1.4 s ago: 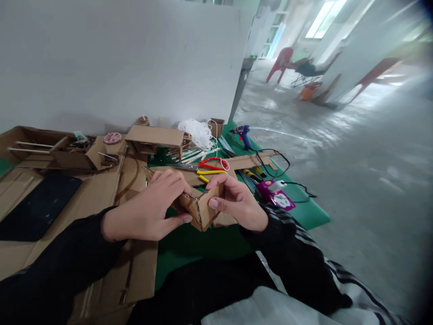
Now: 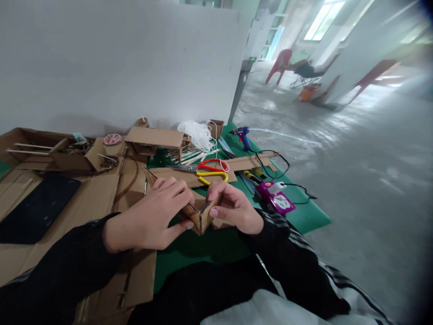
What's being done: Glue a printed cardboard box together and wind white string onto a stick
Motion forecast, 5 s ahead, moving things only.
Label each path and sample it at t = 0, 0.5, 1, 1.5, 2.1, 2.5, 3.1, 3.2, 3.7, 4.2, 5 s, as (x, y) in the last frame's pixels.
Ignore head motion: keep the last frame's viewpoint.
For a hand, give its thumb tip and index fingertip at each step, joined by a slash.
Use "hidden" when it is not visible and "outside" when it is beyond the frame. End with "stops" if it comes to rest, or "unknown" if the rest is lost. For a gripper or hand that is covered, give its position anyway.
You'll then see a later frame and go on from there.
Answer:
folded cardboard box: (194, 211) (194, 211) (195, 211) (194, 211) (195, 211) (196, 218) (195, 221) (195, 222) (196, 220) (196, 217) (200, 218)
left hand: (189, 221)/(188, 211) (188, 222)/(188, 213) (196, 232)/(193, 226) (194, 231)/(193, 228) (196, 230)/(195, 228) (192, 235)/(196, 224) (189, 238)/(197, 225) (187, 237)/(196, 224) (186, 223)/(192, 219) (188, 226)/(187, 224) (172, 222)/(179, 207)
right hand: (211, 211)/(212, 201) (210, 213)/(211, 203) (217, 213)/(211, 202) (212, 217)/(213, 218) (212, 216)/(215, 219) (214, 216)/(213, 215) (219, 210)/(216, 211) (219, 210)/(216, 211) (216, 210)/(213, 211) (218, 228)/(212, 215) (203, 169)/(205, 167)

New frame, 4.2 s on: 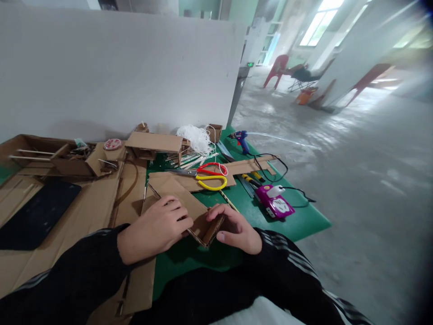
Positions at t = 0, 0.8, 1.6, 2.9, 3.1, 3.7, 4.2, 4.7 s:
folded cardboard box: (195, 222) (197, 225) (178, 221) (180, 216) (180, 217) (178, 222) (172, 214) (163, 206)
left hand: (188, 231)/(187, 229) (170, 228)/(177, 213) (177, 231)/(174, 198) (183, 222)/(173, 195) (186, 224)/(178, 195) (186, 235)/(175, 204) (179, 226)/(166, 197) (168, 219)/(155, 193)
right hand: (217, 233)/(211, 220) (200, 176)/(202, 174) (158, 177)/(162, 171) (165, 175)/(170, 172) (167, 176)/(171, 174) (161, 177)/(164, 176) (239, 155)/(242, 157) (250, 150)/(252, 147)

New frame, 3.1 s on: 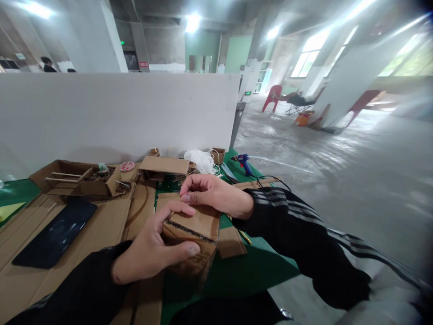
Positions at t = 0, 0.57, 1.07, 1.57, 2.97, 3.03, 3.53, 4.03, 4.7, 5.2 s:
folded cardboard box: (191, 235) (190, 238) (185, 231) (178, 224) (186, 236) stops
blue hot glue gun: (243, 162) (243, 162) (243, 162) (243, 162) hidden hidden (235, 225) (232, 225) hidden hidden
left hand: (196, 242)/(189, 215) (197, 251)/(187, 223) (191, 242)/(180, 217) (183, 236)/(172, 213) (197, 241)/(187, 214) (198, 241)/(187, 214) (199, 242)/(188, 214) (199, 243)/(188, 213) (197, 242)/(187, 213) (196, 241)/(187, 213)
right hand: (181, 198)/(184, 196) (177, 200)/(179, 198) (241, 178)/(244, 181) (252, 173)/(254, 170) unknown

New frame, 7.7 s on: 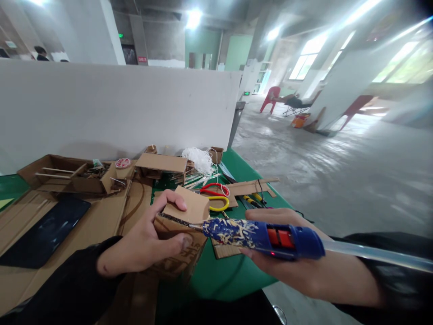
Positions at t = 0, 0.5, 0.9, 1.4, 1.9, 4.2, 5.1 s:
folded cardboard box: (180, 230) (181, 230) (181, 229) (180, 229) (180, 229) (134, 192) (108, 212)
blue hot glue gun: (264, 237) (273, 239) (277, 241) (281, 242) (284, 244) (242, 160) (242, 159)
left hand: (190, 235)/(180, 211) (191, 234)/(181, 210) (191, 232)/(180, 210) (189, 232)/(180, 210) (189, 232)/(178, 210) (142, 200)/(145, 190) (136, 208)/(140, 205)

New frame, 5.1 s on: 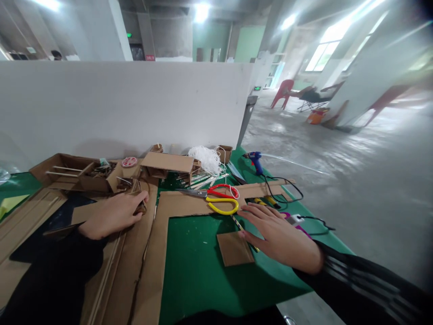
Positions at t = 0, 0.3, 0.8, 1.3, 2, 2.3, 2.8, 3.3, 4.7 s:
red and yellow scissors: (214, 197) (214, 197) (214, 197) (214, 197) (211, 198) (202, 204) (203, 222) (207, 229) (207, 229)
left hand: (140, 210)/(144, 206) (140, 211)/(145, 206) (146, 217)/(152, 209) (142, 215)/(146, 208) (136, 216)/(142, 208) (137, 216)/(143, 209) (136, 216)/(142, 209) (141, 218)/(147, 211) (140, 217)/(147, 213)
right hand: (241, 231)/(235, 212) (234, 223)/(229, 209) (225, 219)/(220, 208) (221, 216)/(217, 205) (213, 214)/(210, 195) (203, 221)/(202, 200) (205, 243)/(203, 218) (217, 224)/(214, 218) (232, 251)/(230, 216)

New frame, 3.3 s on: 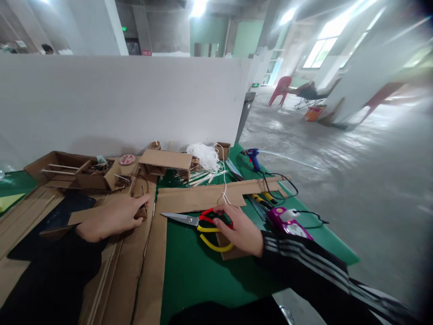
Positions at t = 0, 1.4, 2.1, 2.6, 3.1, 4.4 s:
red and yellow scissors: (206, 225) (206, 225) (203, 227) (205, 231) (203, 237) (143, 250)
left hand: (140, 215)/(146, 208) (139, 214)/(146, 210) (139, 215)/(148, 206) (134, 216)/(148, 205) (134, 216)/(149, 205) (137, 211)/(152, 200)
right hand: (215, 220)/(212, 214) (231, 245)/(229, 212) (217, 259)/(208, 214) (222, 265)/(208, 219) (224, 273)/(204, 220) (168, 280)/(144, 234)

